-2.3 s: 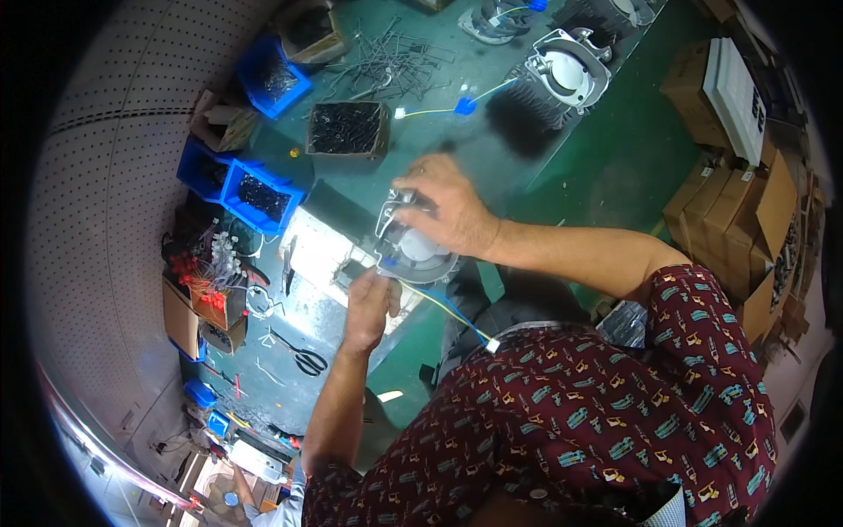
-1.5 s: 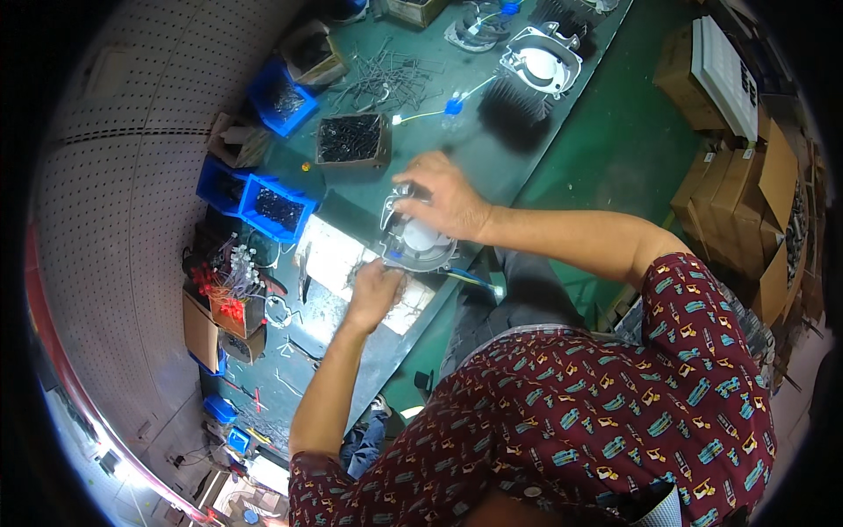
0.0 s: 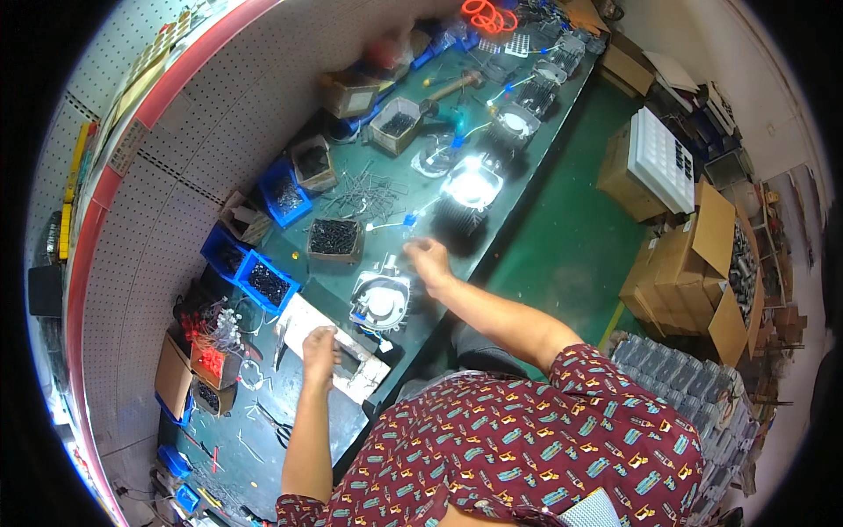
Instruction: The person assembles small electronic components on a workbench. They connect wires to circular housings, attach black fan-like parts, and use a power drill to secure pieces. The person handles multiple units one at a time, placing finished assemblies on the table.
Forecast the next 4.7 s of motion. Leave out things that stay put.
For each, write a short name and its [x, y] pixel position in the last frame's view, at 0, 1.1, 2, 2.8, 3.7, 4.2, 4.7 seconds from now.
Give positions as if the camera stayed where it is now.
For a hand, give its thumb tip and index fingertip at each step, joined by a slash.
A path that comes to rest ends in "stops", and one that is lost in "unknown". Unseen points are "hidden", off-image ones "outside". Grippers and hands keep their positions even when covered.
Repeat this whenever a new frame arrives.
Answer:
finned metal housing with wire lead: [470, 188] [470, 192] [467, 192] [464, 205] [466, 201] stops
left hand: [330, 329]/[334, 333] [418, 246]/[410, 250] [433, 222]/[421, 213] [429, 227]/[426, 224] stops
right hand: [405, 246]/[407, 244] [415, 264]/[413, 273] [425, 256]/[432, 268] [452, 189]/[450, 177] stops

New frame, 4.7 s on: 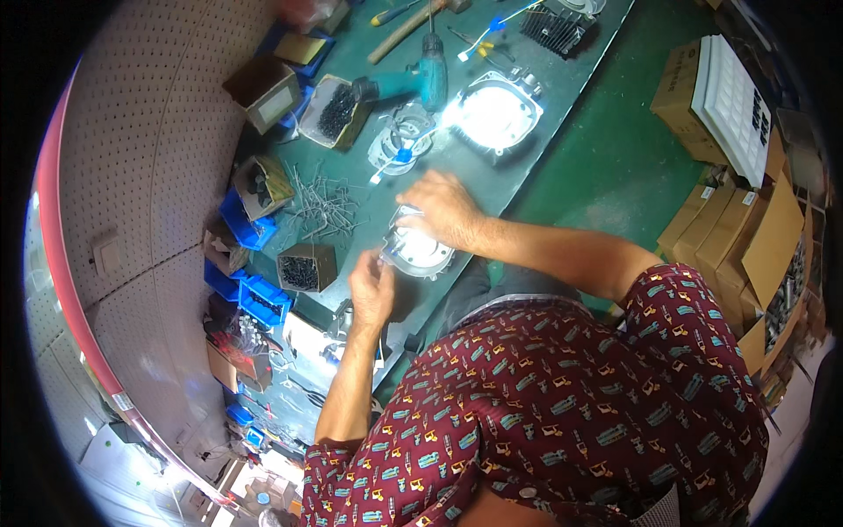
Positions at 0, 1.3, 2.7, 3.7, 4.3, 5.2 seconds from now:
left hand: [389, 262]/[385, 252] [380, 259]/[380, 254] [387, 267]/[391, 277] [394, 271]/[394, 273] stops

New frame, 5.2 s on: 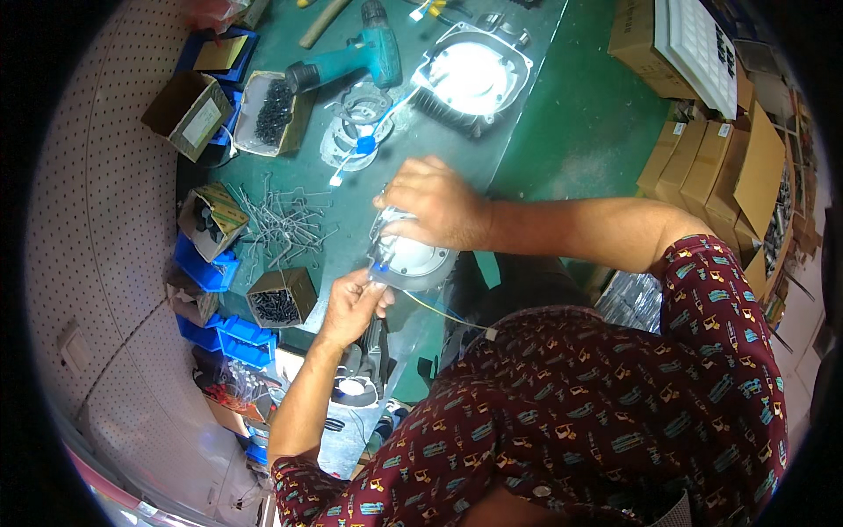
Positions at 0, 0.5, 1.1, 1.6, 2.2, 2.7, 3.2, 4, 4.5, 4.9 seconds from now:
finned metal housing with wire lead: [472, 75] [472, 75] [472, 75] [472, 75] [459, 82] [437, 82] [462, 56] [462, 47] [460, 40] [449, 63]
left hand: [384, 281]/[388, 289] [375, 275]/[385, 281] [367, 260]/[378, 273] [367, 254]/[371, 246] [363, 205]/[328, 195] [373, 145]/[353, 143] [462, 157]/[469, 148] [468, 135]/[465, 134] [431, 83]/[422, 85] [430, 111]/[422, 110]
right hand: [391, 235]/[386, 206] [388, 232]/[381, 201] [387, 222]/[380, 195] [383, 221]/[374, 191] [471, 79]/[462, 32] [456, 43]/[436, 27] [489, 7]/outside [518, 173]/[517, 164] [533, 170]/[535, 157] [437, 29]/[423, 1]

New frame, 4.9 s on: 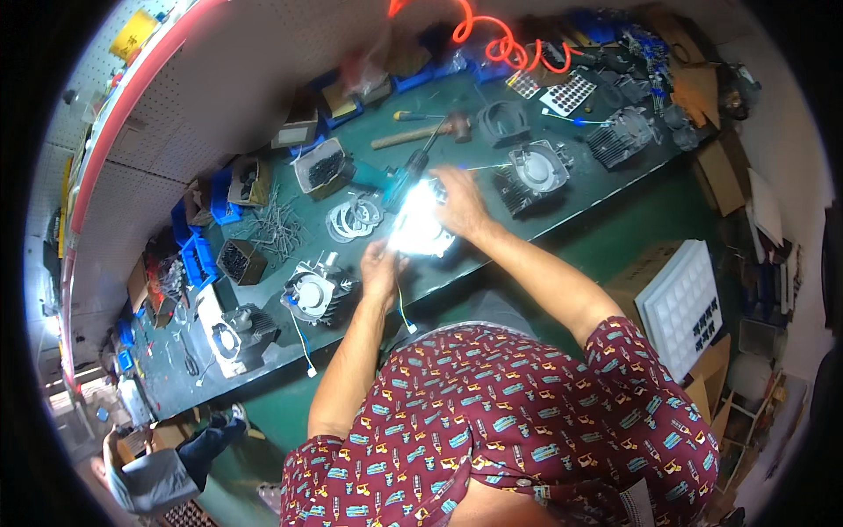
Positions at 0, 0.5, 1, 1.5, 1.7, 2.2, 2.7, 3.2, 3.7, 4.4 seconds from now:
finned metal housing with wire lead: [424, 224] [419, 239] [422, 240] [419, 249] stops
left hand: [393, 243]/[393, 239] [391, 262]/[388, 262] [395, 264]/[393, 262] [397, 276]/[391, 266] [398, 273]/[394, 264] [397, 270]/[396, 267] [392, 268]/[391, 266] stops
right hand: [423, 201]/[434, 178] [412, 213]/[416, 191] [414, 215]/[414, 193] [412, 221]/[413, 199] stops

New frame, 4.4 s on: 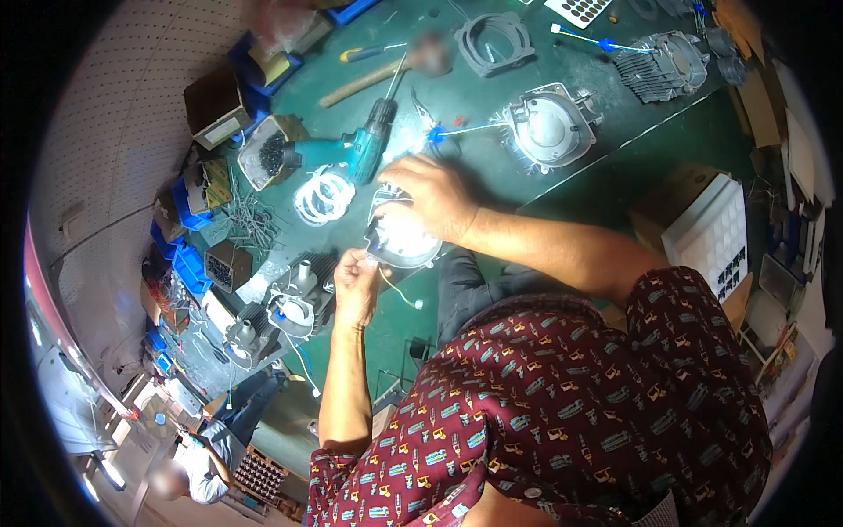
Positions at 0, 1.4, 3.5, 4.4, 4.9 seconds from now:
left hand: [373, 260]/[373, 256] [383, 265]/[367, 254] [370, 253]/[355, 241] [369, 258]/[363, 249] [368, 255]/[372, 255]

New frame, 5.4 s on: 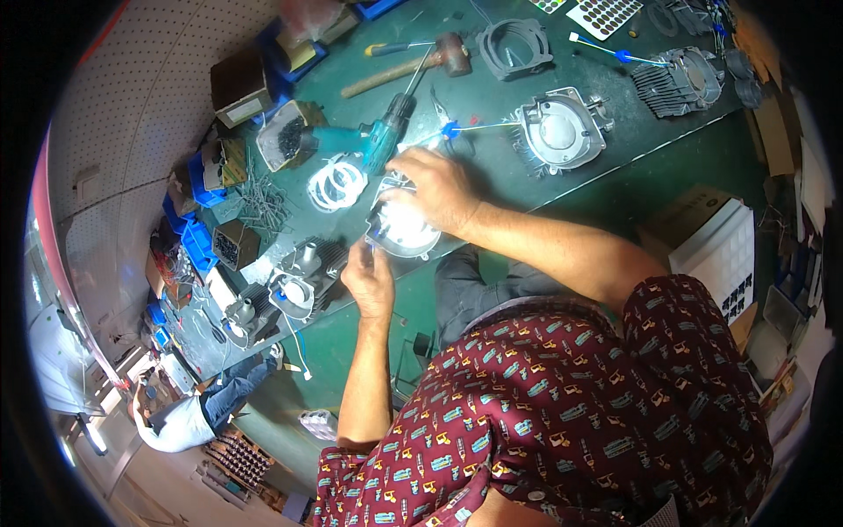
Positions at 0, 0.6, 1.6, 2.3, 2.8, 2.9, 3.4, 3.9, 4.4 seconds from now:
left hand: [378, 248]/[369, 236] [382, 251]/[372, 246] [380, 254]/[377, 247] [377, 253]/[381, 256] [377, 253]/[382, 258] [380, 255]/[378, 262] [388, 259]/[380, 264] [378, 251]/[389, 252] [392, 259]/[397, 266]

